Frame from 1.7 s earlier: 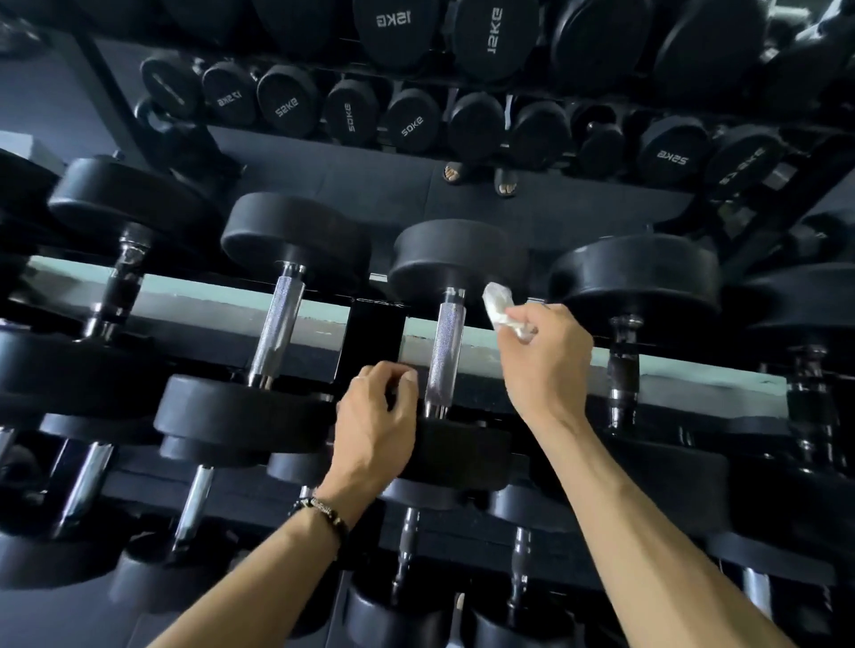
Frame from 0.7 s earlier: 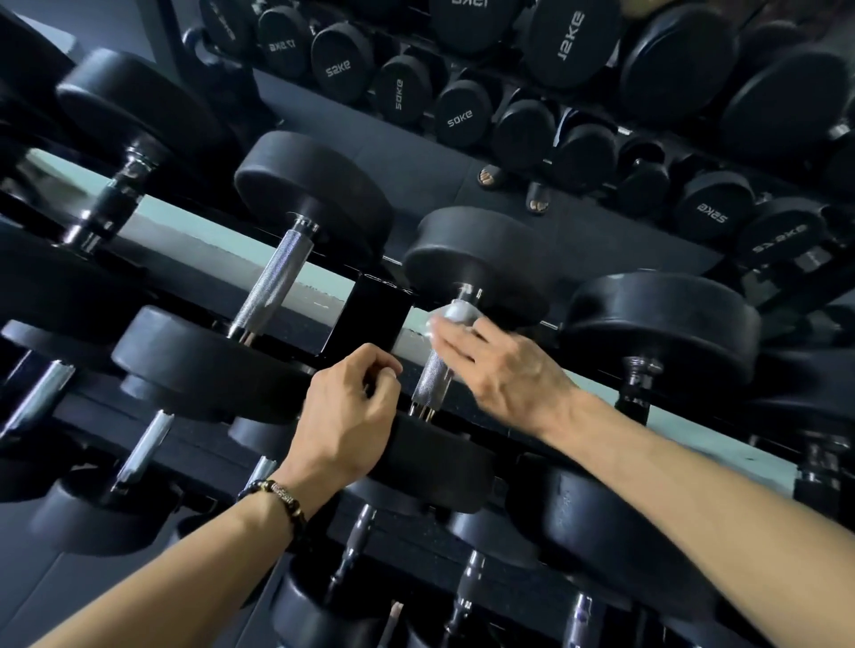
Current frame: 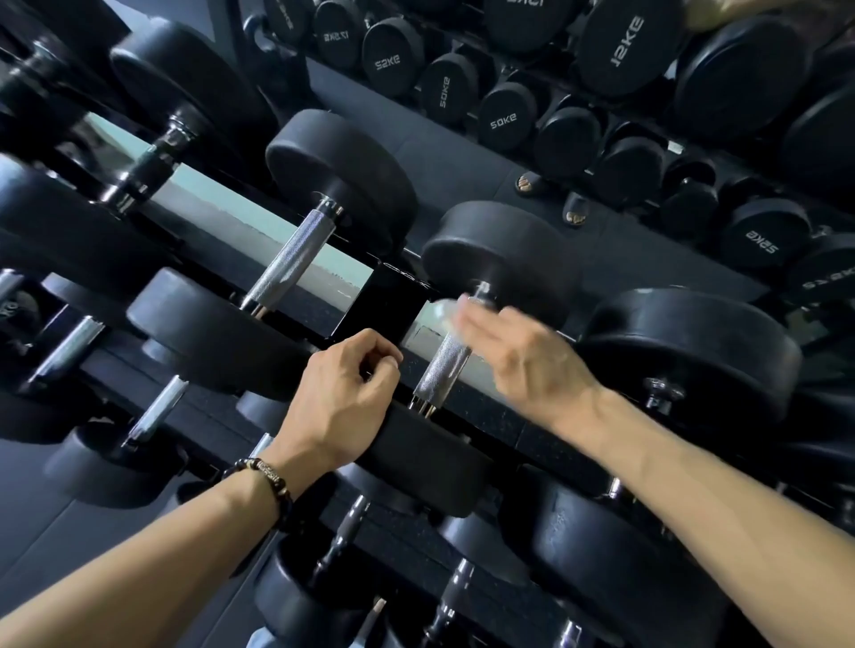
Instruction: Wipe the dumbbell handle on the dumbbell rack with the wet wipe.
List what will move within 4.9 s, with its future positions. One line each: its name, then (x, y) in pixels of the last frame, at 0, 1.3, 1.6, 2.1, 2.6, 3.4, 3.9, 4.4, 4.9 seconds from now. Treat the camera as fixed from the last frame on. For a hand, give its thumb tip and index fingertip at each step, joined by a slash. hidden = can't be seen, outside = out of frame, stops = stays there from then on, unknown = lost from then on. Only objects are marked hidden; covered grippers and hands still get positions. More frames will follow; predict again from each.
crumpled white wet wipe: (452, 311) (434, 346) (425, 370) (460, 319) (416, 387) (453, 346) (460, 355) (473, 332) (432, 396)
left hand: (390, 360)/(400, 365) (383, 360)/(369, 346) (383, 368)/(374, 348) (383, 367)/(378, 353) (382, 368)/(379, 355) (381, 369)/(390, 367) (381, 369)/(393, 371) stops
right hand: (505, 341)/(457, 312) (490, 342)/(445, 341) (478, 365)/(444, 359) (502, 324)/(469, 299) (467, 375)/(428, 368) (458, 348)/(456, 361) (470, 352)/(462, 357) (476, 325)/(478, 341) (426, 407)/(453, 413)

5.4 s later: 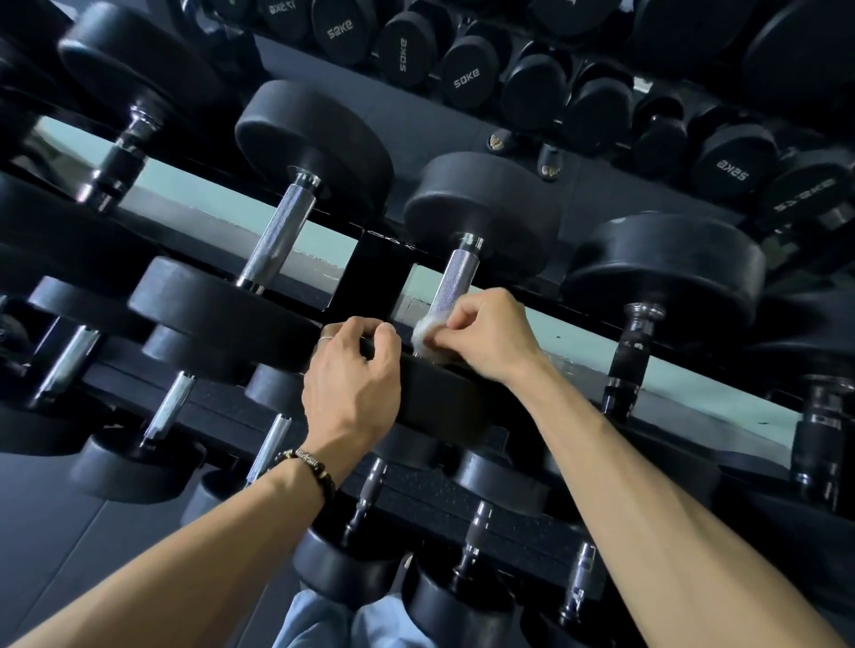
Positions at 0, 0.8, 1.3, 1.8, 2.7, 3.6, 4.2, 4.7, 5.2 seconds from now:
crumpled white wet wipe: (429, 338) (462, 281) (475, 250) (463, 294) (457, 266) (444, 340) (470, 268) (448, 320) (467, 278)
right hand: (435, 339)/(452, 343) (463, 304)/(438, 314) (449, 262)/(442, 239) (457, 287)/(470, 285) (473, 242)/(451, 276) (444, 314)/(445, 360) (464, 259)/(458, 302) (433, 304)/(443, 334) (440, 264)/(447, 281)

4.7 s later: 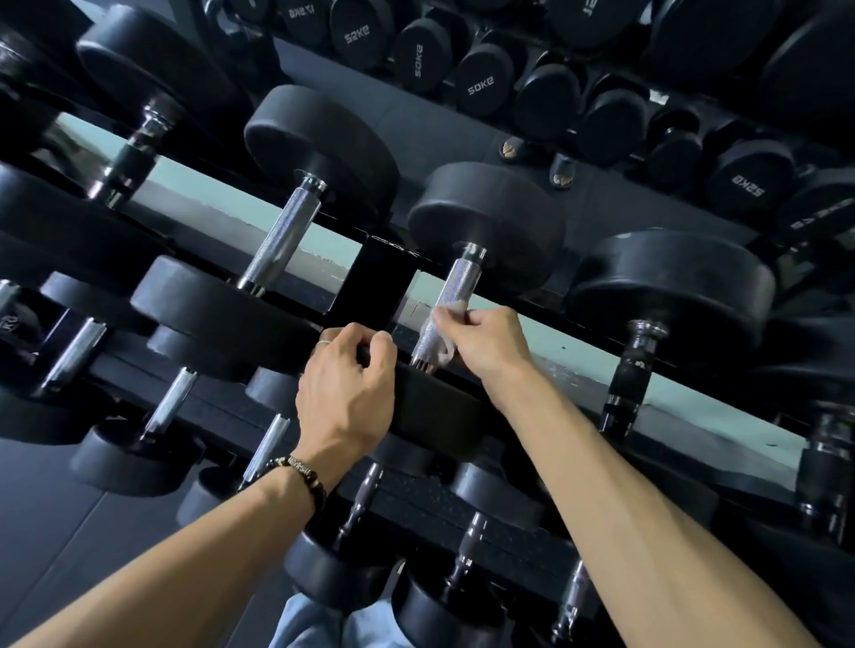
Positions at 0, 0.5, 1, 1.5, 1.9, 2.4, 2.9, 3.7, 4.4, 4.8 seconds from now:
crumpled white wet wipe: (448, 329) (468, 287) (469, 283) (470, 290) (465, 312) (464, 338) (410, 284) (448, 299) (461, 275) (462, 271)
left hand: (378, 334)/(392, 347) (378, 334)/(391, 350) (380, 332)/(392, 349) (378, 331)/(389, 348) (379, 331)/(389, 347) (452, 341)/(439, 289) (396, 284)/(392, 277) (468, 297)/(448, 306) (480, 287)/(444, 306) (478, 276)/(456, 294)
right hand: (433, 313)/(441, 343) (441, 273)/(448, 290) (452, 271)/(450, 277) (453, 277)/(455, 318) (453, 292)/(453, 332) (470, 326)/(454, 321) (467, 352)/(456, 355) (475, 359)/(454, 359) stops

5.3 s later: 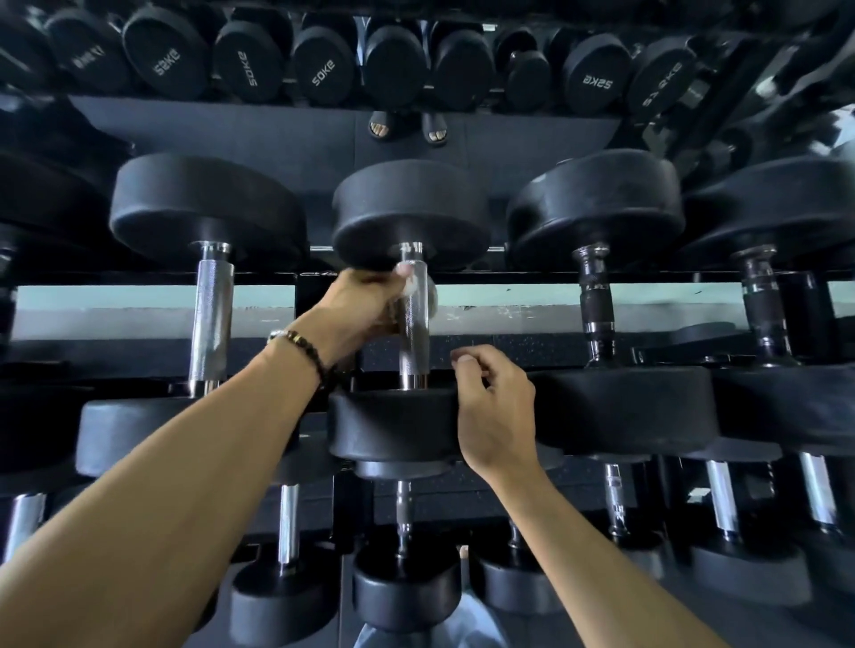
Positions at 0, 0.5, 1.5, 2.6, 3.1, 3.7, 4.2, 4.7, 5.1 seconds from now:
crumpled white wet wipe: (421, 295) (414, 308) (422, 326) (401, 364) (421, 369) (391, 374) (394, 371) (422, 368) (423, 367)
left hand: (414, 271)/(423, 289) (415, 297)/(425, 330) (421, 315)/(428, 327) (412, 376)/(399, 372) (415, 384)/(395, 373) (394, 380)/(395, 378) (390, 388)/(396, 364) (420, 387)/(427, 372) (424, 391)/(424, 377)
right hand: (464, 359)/(439, 365) (468, 359)/(445, 362) (467, 360)/(442, 368) (468, 359)/(442, 367) (468, 358)/(442, 370) (471, 359)/(442, 371) (471, 360)/(443, 374) (467, 358)/(450, 350) (469, 358)/(466, 330)

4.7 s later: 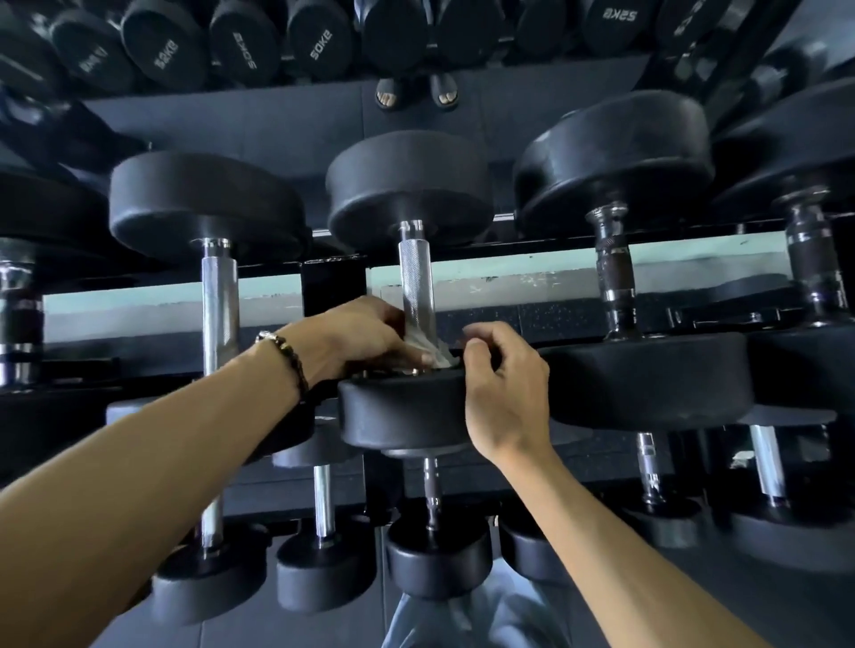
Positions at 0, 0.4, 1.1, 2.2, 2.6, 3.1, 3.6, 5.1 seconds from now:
crumpled white wet wipe: (429, 350) (430, 352) (430, 359) (419, 274) (409, 245) (411, 246) (418, 284) (409, 309)
left hand: (429, 370)/(434, 354) (433, 374)/(431, 360) (452, 340)/(427, 324) (431, 268)/(412, 266) (417, 235)/(404, 254) (420, 244)/(405, 259) (415, 290)/(413, 297) (433, 358)/(424, 333)
right hand: (474, 338)/(457, 331) (474, 338)/(473, 308) (471, 340)/(469, 315) (472, 340)/(470, 317) (472, 339)/(467, 316) (475, 341)/(468, 318) (473, 338)/(468, 317) (424, 337)/(402, 349)

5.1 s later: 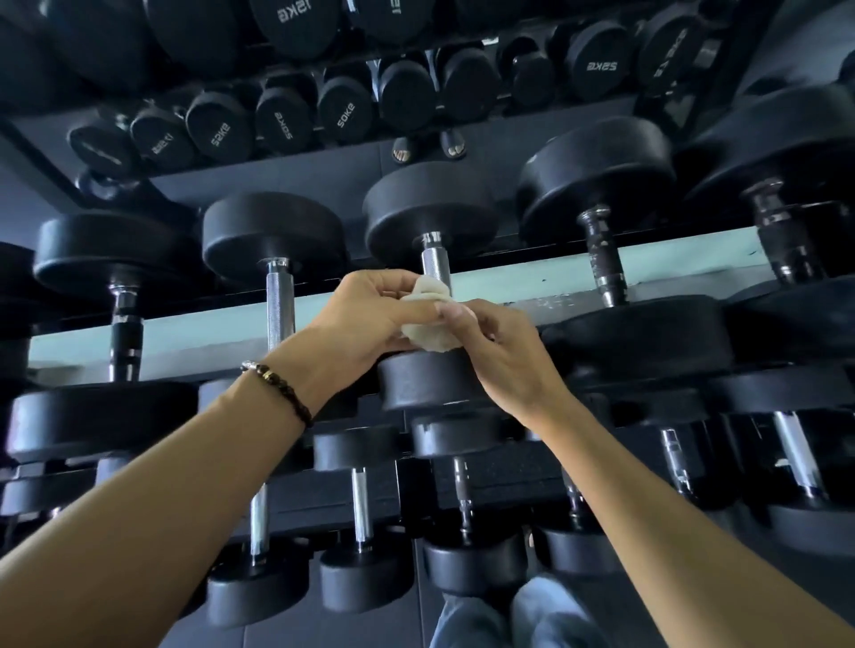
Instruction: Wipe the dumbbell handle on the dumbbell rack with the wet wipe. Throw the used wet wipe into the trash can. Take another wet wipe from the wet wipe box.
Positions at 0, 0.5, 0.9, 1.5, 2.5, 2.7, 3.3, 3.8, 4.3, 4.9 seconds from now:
crumpled white wet wipe: (432, 315) (558, 372) (820, 525) outside outside outside outside hidden hidden hidden
left hand: (453, 317)/(444, 305) (642, 415)/(631, 404) outside outside outside outside outside outside outside outside
right hand: (444, 297)/(428, 321) (666, 409)/(664, 416) outside outside outside outside outside unknown

